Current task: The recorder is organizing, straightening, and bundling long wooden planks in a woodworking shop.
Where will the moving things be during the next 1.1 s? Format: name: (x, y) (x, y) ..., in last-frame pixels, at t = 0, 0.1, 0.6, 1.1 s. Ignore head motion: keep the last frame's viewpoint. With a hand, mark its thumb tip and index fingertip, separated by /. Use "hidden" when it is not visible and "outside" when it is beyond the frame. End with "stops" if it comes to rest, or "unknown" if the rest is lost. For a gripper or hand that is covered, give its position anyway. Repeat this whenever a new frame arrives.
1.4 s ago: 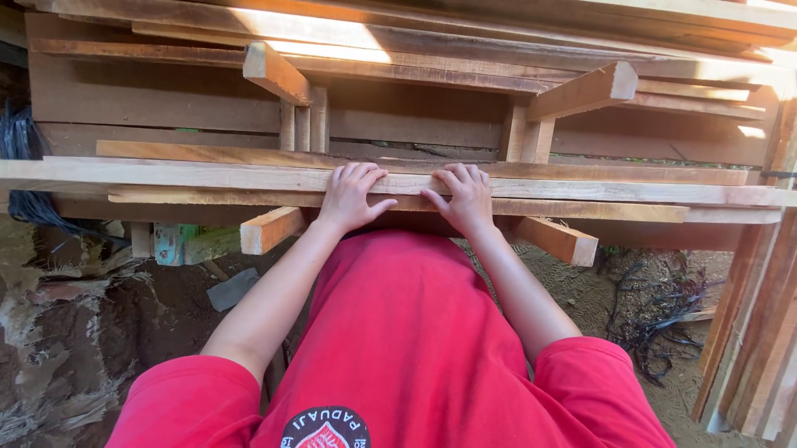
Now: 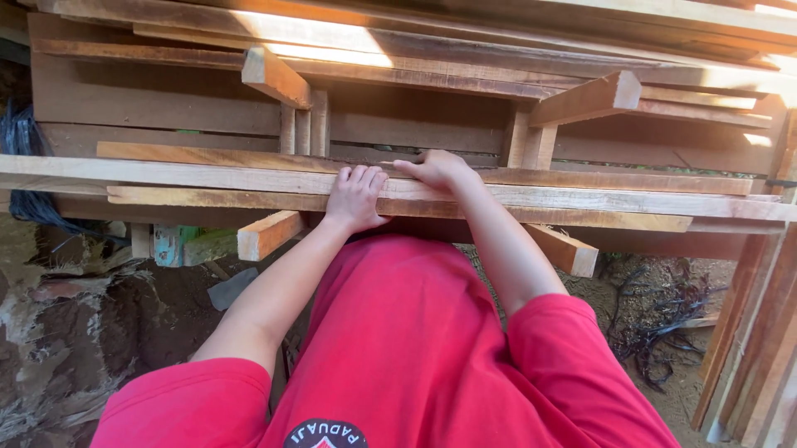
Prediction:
left hand: (386, 215)/(385, 177) (387, 214)/(384, 176) (388, 213)/(386, 174) (403, 207)/(389, 169)
right hand: (397, 168)/(419, 170) (394, 168)/(421, 173) (395, 164)/(424, 173) (401, 139)/(414, 142)

